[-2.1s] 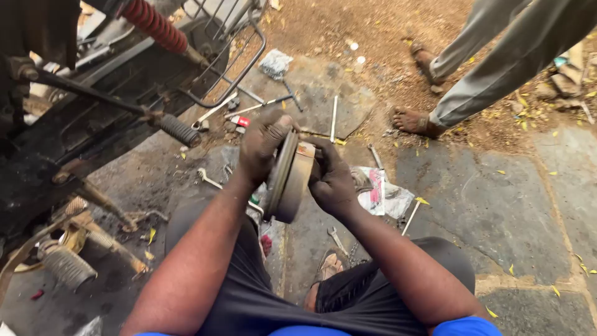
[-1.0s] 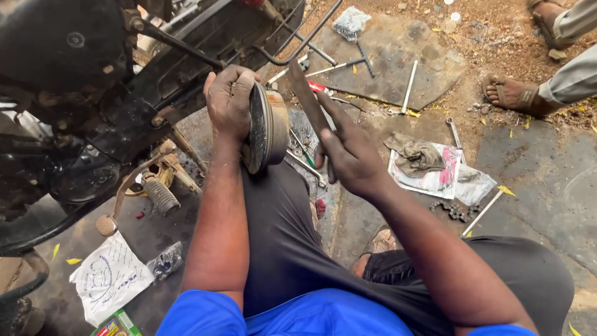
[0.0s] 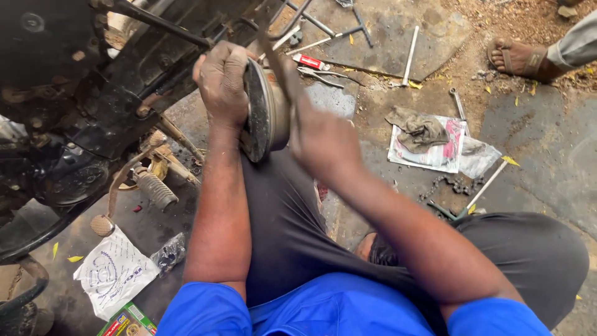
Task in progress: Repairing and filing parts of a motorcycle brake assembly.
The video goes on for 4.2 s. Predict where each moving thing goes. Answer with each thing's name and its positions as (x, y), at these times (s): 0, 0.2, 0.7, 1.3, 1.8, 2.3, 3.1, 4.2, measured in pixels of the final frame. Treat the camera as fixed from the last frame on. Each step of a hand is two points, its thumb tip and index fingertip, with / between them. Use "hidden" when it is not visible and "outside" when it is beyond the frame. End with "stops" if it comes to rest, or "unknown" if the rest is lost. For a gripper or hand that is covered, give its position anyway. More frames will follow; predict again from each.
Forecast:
round drum brake plate with shoes: (265, 110) (269, 109) (268, 111) (274, 115) (270, 110) (271, 114) (268, 109) (279, 106)
flat metal hand file: (285, 82) (288, 85) (287, 71) (295, 77) (293, 111) (287, 88) (282, 65) (298, 87)
right hand: (294, 113)/(295, 60) (298, 117)/(303, 62) (297, 105)/(299, 83) (302, 102)/(306, 57) (292, 133)/(292, 89) (309, 122)/(294, 69) (302, 95)/(293, 46) (307, 114)/(310, 66)

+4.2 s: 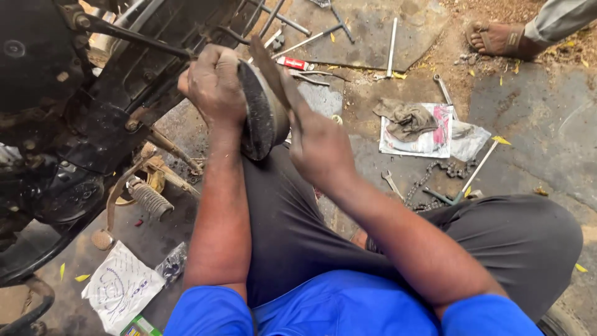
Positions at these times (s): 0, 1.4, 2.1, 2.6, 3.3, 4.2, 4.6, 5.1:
round drum brake plate with shoes: (262, 110) (256, 108) (257, 107) (257, 110) (253, 101) (256, 109) (257, 107) (253, 103)
flat metal hand file: (278, 91) (267, 83) (266, 61) (274, 91) (266, 80) (262, 79) (261, 69) (261, 72)
left hand: (228, 53)/(238, 60) (227, 68)/(232, 59) (230, 61)/(228, 51) (223, 55)/(234, 64) (219, 48)/(230, 63) (230, 57)/(234, 54) (229, 57)/(237, 63) (218, 50)/(231, 65)
right hand: (289, 116)/(286, 68) (290, 120)/(282, 75) (287, 99)/(278, 57) (287, 111)/(280, 66) (295, 117)/(279, 67) (281, 99)/(275, 62) (281, 94)/(272, 58) (277, 92)/(270, 55)

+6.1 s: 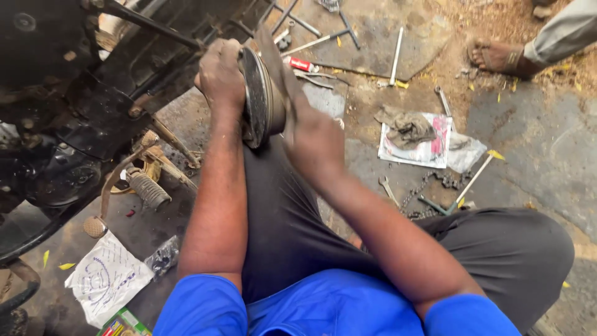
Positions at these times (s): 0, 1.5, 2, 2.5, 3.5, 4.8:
round drum brake plate with shoes: (261, 97) (257, 92) (261, 90) (257, 90) (260, 117) (252, 120)
flat metal hand file: (279, 80) (274, 53) (279, 79) (277, 57) (287, 84) (280, 81)
left hand: (235, 45)/(236, 45) (224, 38)/(235, 54) (225, 34)/(232, 48) (225, 37)/(233, 54) (238, 62)/(245, 62) (232, 61)/(229, 73)
right hand: (291, 98)/(291, 55) (290, 81)/(283, 38) (288, 111)/(288, 57) (289, 91)/(288, 45) (298, 121)/(298, 69) (280, 119)/(290, 61)

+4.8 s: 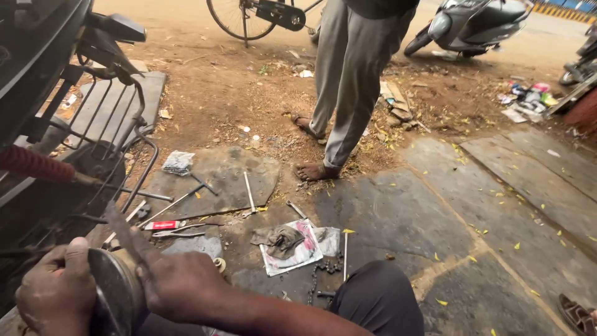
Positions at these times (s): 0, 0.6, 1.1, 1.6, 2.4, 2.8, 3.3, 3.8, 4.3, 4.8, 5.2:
round drum brake plate with shoes: (116, 291) (113, 305) (129, 290) (76, 310) (107, 306) (105, 288) (119, 288) (111, 288) (118, 267) (123, 267) (126, 266)
flat metal hand file: (132, 243) (164, 218) (190, 249) (223, 215) (255, 206) (222, 282) (154, 261) (164, 246) (132, 238) (132, 237) (137, 229)
left hand: (82, 243)/(80, 256) (65, 256)/(68, 269) (89, 249)/(90, 261) (68, 245)/(76, 256) (62, 251)/(67, 263) (71, 245)/(84, 251) (77, 242)/(81, 258) (65, 237)/(74, 252) (70, 229)/(85, 236) (75, 227)/(85, 232) (81, 227)/(91, 238)
right hand: (138, 274)/(139, 224) (169, 243)/(176, 204) (193, 267)/(181, 247) (226, 220)/(211, 205) (274, 229)/(250, 222) (204, 245)/(191, 234) (166, 285)/(154, 233) (176, 285)/(167, 232) (143, 261)/(133, 220) (147, 252)/(134, 219) (148, 247)/(137, 212)

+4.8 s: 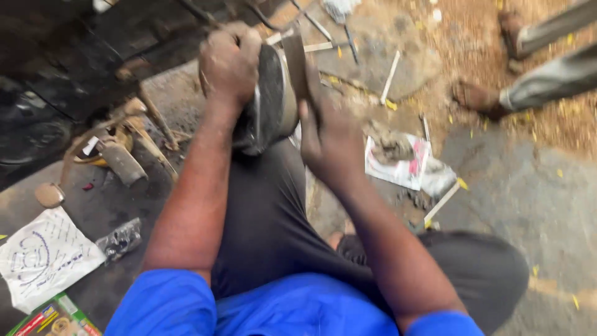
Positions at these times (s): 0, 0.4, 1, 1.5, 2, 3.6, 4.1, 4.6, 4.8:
round drum brake plate with shoes: (268, 98) (269, 99) (271, 100) (264, 92) (267, 101) hidden hidden hidden (261, 114)
flat metal hand file: (300, 77) (304, 69) (304, 62) (297, 90) (306, 71) (296, 103) (306, 96) (307, 94) (314, 96)
left hand: (250, 28)/(253, 40) (253, 32)/(254, 50) (254, 28)/(255, 41) (259, 29)/(258, 44) (263, 42)/(259, 55) unknown
right hand: (304, 101)/(313, 56) (303, 95)/(314, 49) (306, 91)/(316, 45) (301, 104)/(312, 60) (303, 103)/(315, 61) (296, 128)/(310, 83) (298, 123)/(321, 79) (303, 117)/(323, 70) (309, 115)/(330, 68)

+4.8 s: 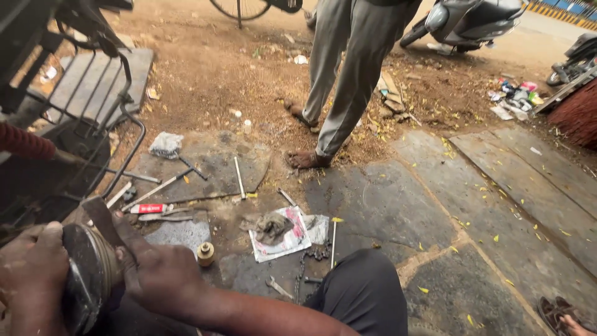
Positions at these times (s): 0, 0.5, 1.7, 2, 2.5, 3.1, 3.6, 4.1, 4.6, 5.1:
round drum brake plate with shoes: (93, 275) (86, 267) (91, 248) (86, 248) (97, 254) (90, 250) (89, 249) (99, 252) (90, 242) (89, 244)
flat metal hand file: (112, 238) (108, 230) (109, 230) (106, 226) (110, 213) (108, 219) (115, 243) (118, 216) (117, 220) (114, 219)
left hand: (52, 229)/(56, 237) (51, 227)/(54, 227) (34, 208)/(49, 216) (29, 209)/(47, 219) (43, 208)/(57, 218) (50, 211)/(58, 217) (41, 211)/(46, 220) (37, 219)/(48, 221) (29, 209)/(41, 214) (29, 207)/(41, 214)
right hand: (116, 255)/(116, 210) (121, 253)/(122, 220) (114, 242)/(111, 206) (116, 244)/(112, 207) (120, 231)/(119, 198) (115, 236)/(115, 198) (121, 255)/(122, 216) (122, 231)/(123, 204) (125, 233)/(125, 195) (121, 230)/(121, 194)

